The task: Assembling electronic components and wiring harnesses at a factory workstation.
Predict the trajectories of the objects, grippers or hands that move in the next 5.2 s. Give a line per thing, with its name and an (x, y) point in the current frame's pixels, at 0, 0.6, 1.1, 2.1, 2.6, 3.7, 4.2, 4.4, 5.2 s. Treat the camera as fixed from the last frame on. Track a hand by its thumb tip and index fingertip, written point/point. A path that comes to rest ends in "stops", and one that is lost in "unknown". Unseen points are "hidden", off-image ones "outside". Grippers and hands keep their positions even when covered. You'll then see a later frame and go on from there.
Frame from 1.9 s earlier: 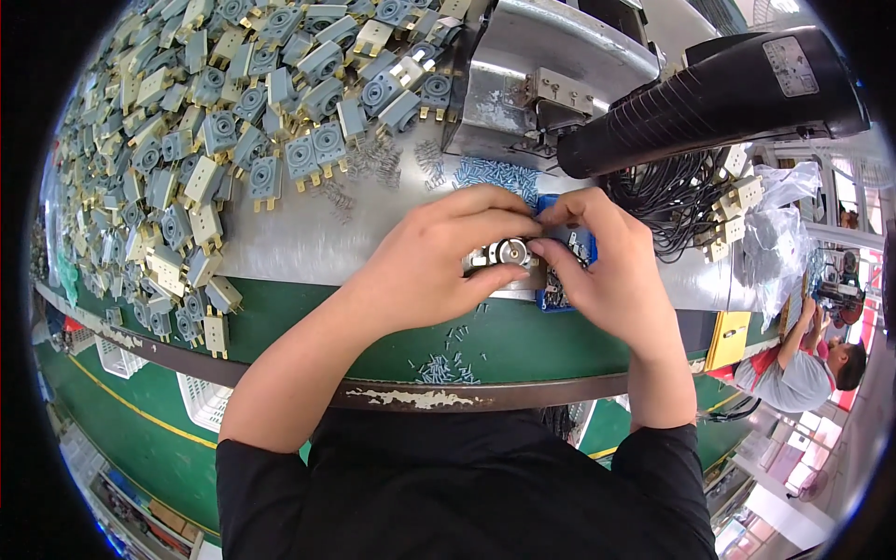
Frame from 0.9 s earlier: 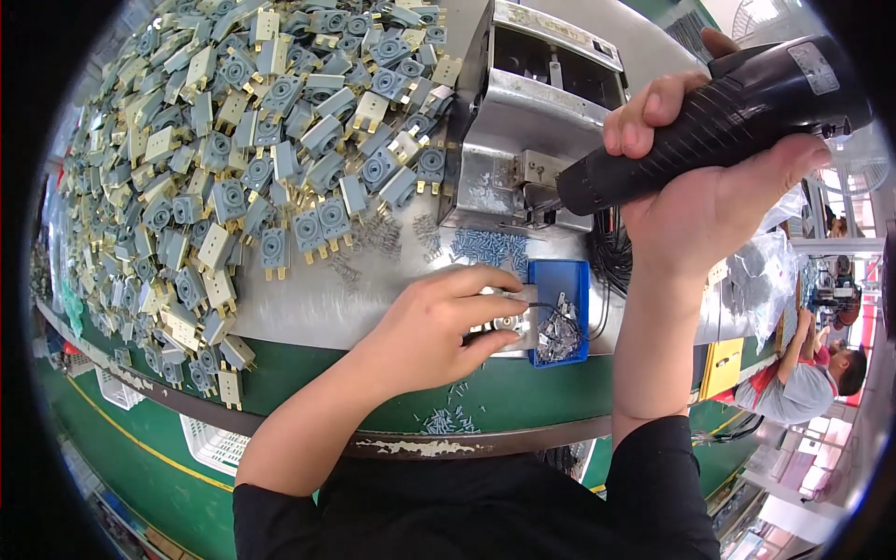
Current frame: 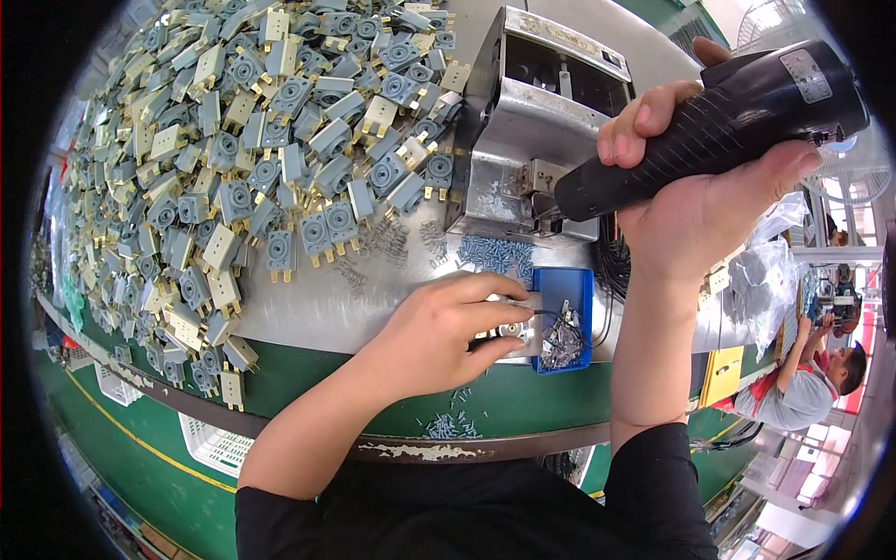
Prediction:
black electric screwdriver: (707, 129) (701, 220) (687, 295) (701, 314) (714, 141) (718, 140) (700, 269) (655, 302) (618, 334)
right hand: (832, 176)/(681, 42) (862, 330)/(670, 65) (789, 387)/(673, 159) (784, 419)/(705, 195) (832, 192)/(695, 52) (832, 223)/(672, 57) (842, 349)/(705, 109) (808, 379)/(665, 131) (765, 440)/(655, 177)

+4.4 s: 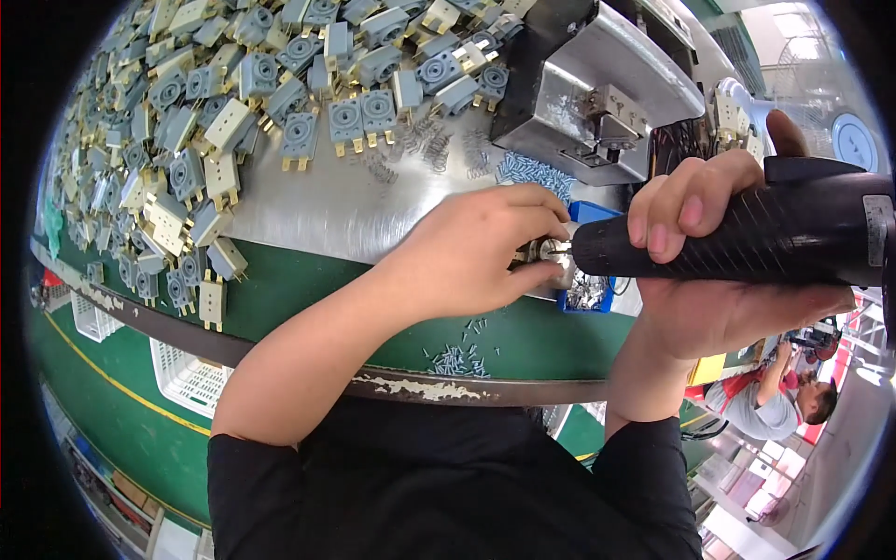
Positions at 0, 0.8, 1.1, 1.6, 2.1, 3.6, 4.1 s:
black electric screwdriver: (735, 231) (719, 252) (708, 255) (702, 263) (754, 179) (703, 118) (703, 118)
switch block with metal disc and black lead: (540, 251) (546, 252) (546, 253) (541, 256) (541, 249) (541, 273) (772, 216)
left hand: (555, 273)/(555, 236) (544, 268)/(550, 243) (539, 267)/(548, 243) (555, 275)/(554, 240) (546, 263)/(556, 221) (541, 299)/(543, 241) (549, 322)/(549, 282)
right hand: (854, 326)/(757, 87) (823, 377)/(756, 115) (814, 393)/(751, 120) (770, 416)/(735, 190) (851, 275)/(770, 90) (542, 300)/(574, 266) (770, 210)/(778, 228)

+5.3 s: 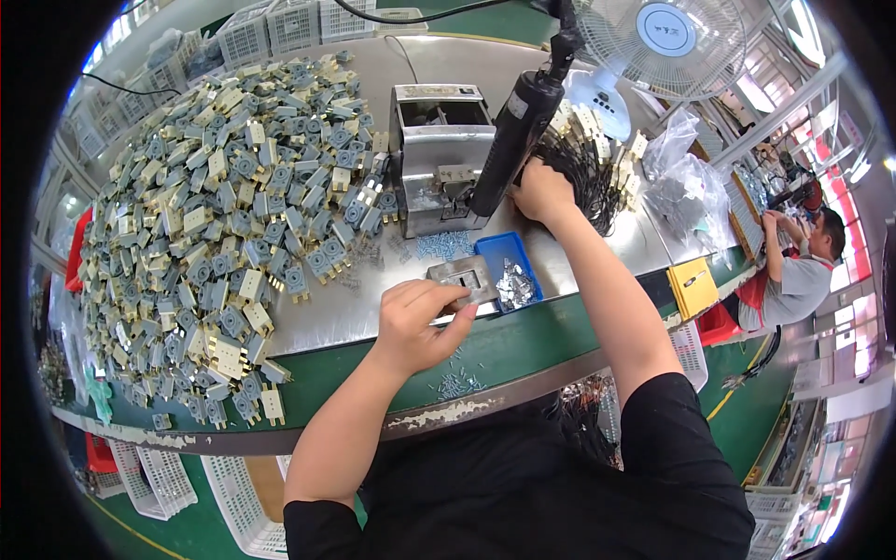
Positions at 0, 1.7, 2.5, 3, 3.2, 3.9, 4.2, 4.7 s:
bundle of black leads with switch blocks: (582, 168) outside outside outside outside outside (243, 559) (239, 494)

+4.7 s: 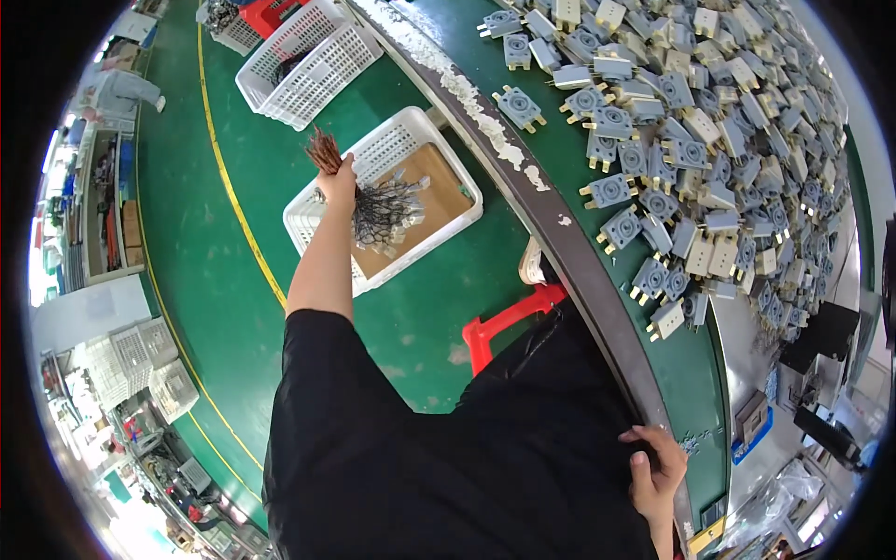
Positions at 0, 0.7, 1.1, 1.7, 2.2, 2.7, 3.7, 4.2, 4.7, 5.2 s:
bundle of black leads with switch blocks: (367, 203) (384, 219) (424, 222) stops
white plastic basket with cardboard liner: (385, 200) (385, 200) (383, 216) (424, 268) (487, 271) (492, 279) (425, 256) (413, 259) stops
bundle of black leads with metal discs: hidden hidden hidden hidden hidden (536, 485) outside outside outside (765, 548)
left hand: (346, 160)/(340, 167) (370, 238)/(375, 241) (459, 242)/(453, 236) (585, 281)/(585, 270) (598, 325)/(599, 313) (562, 326)/(560, 313) (519, 238)/(523, 236) (608, 522)/(613, 508) unknown
right hand: (628, 450)/(632, 427) (618, 428)/(623, 409) (603, 442)/(610, 422) (636, 478)/(653, 459) (582, 498)/(583, 495) (541, 476)/(541, 482) outside unknown

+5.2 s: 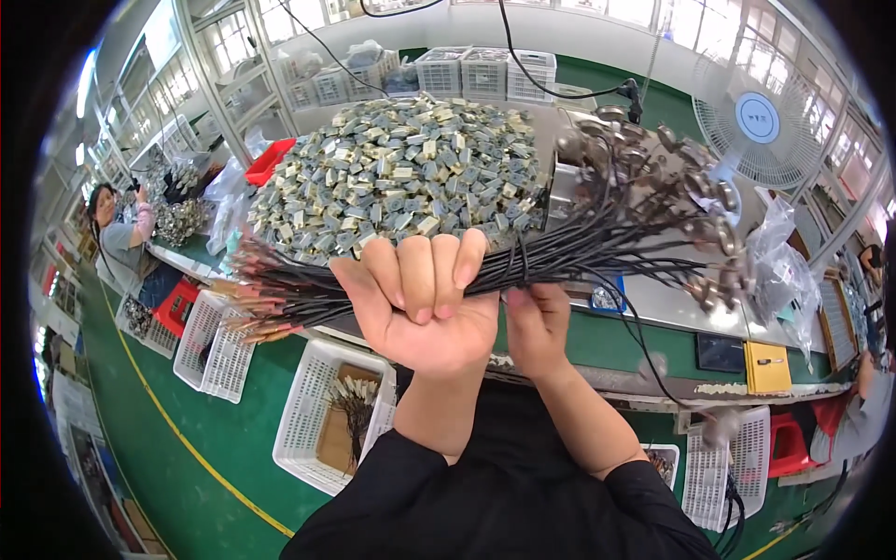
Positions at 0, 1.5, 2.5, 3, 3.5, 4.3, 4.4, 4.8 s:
bundle of black leads with metal discs: (511, 262) (340, 266) (278, 283) (571, 261) (631, 303) (415, 181) (423, 187) (496, 240)
left hand: (324, 261)/(394, 308) (178, 246)/(202, 297) (220, 204)/(238, 241) (614, 303)/(592, 280) (654, 335)/(644, 344) (443, 127)/(464, 131) (452, 139)/(464, 149) (538, 302)/(520, 292)
right hand: (512, 284)/(502, 274) (444, 302)/(411, 264) (547, 425)/(514, 400) (526, 79)/(515, 117) (715, 95)/(708, 125) (460, 294)/(493, 216) (455, 311)/(493, 217) (459, 65)/(476, 115)

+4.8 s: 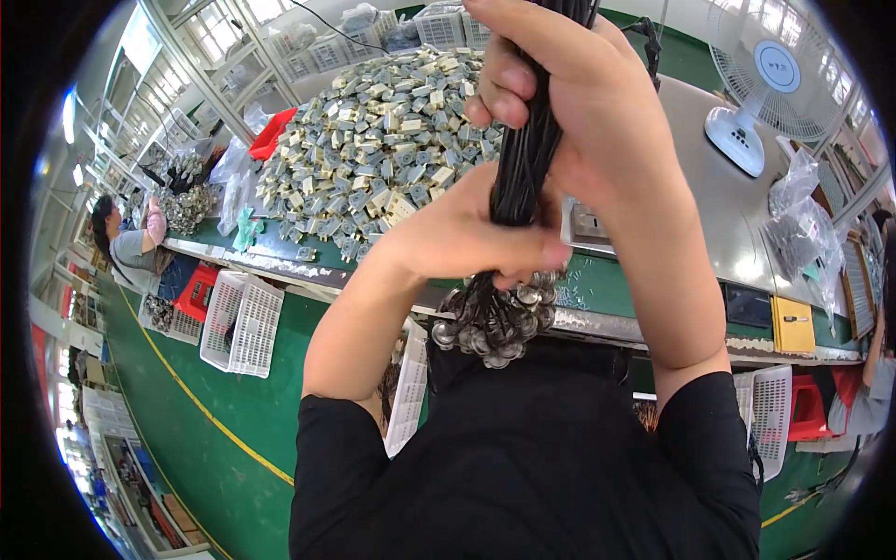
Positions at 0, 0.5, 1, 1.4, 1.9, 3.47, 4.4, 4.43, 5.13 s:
bundle of black leads with metal discs: (518, 182) (489, 196) (371, 211) (359, 216) (342, 218) (345, 215) (392, 213) (398, 217) (406, 202)
left hand: (568, 250)/(547, 240) (544, 225)/(537, 217) (392, 186)/(395, 228) (373, 185)/(374, 227) (332, 200)/(361, 234) (302, 201)/(341, 228) (421, 187)/(421, 213) (424, 190)/(423, 217) (438, 192)/(437, 216)
right hand: outside/(483, 42) outside/(460, 56) (498, 216)/(483, 178) (512, 272)/(520, 250) (513, 252)/(495, 196) (522, 302)/(513, 288) (536, 216)/(479, 210) (534, 216)/(478, 213) (543, 216)/(488, 214)

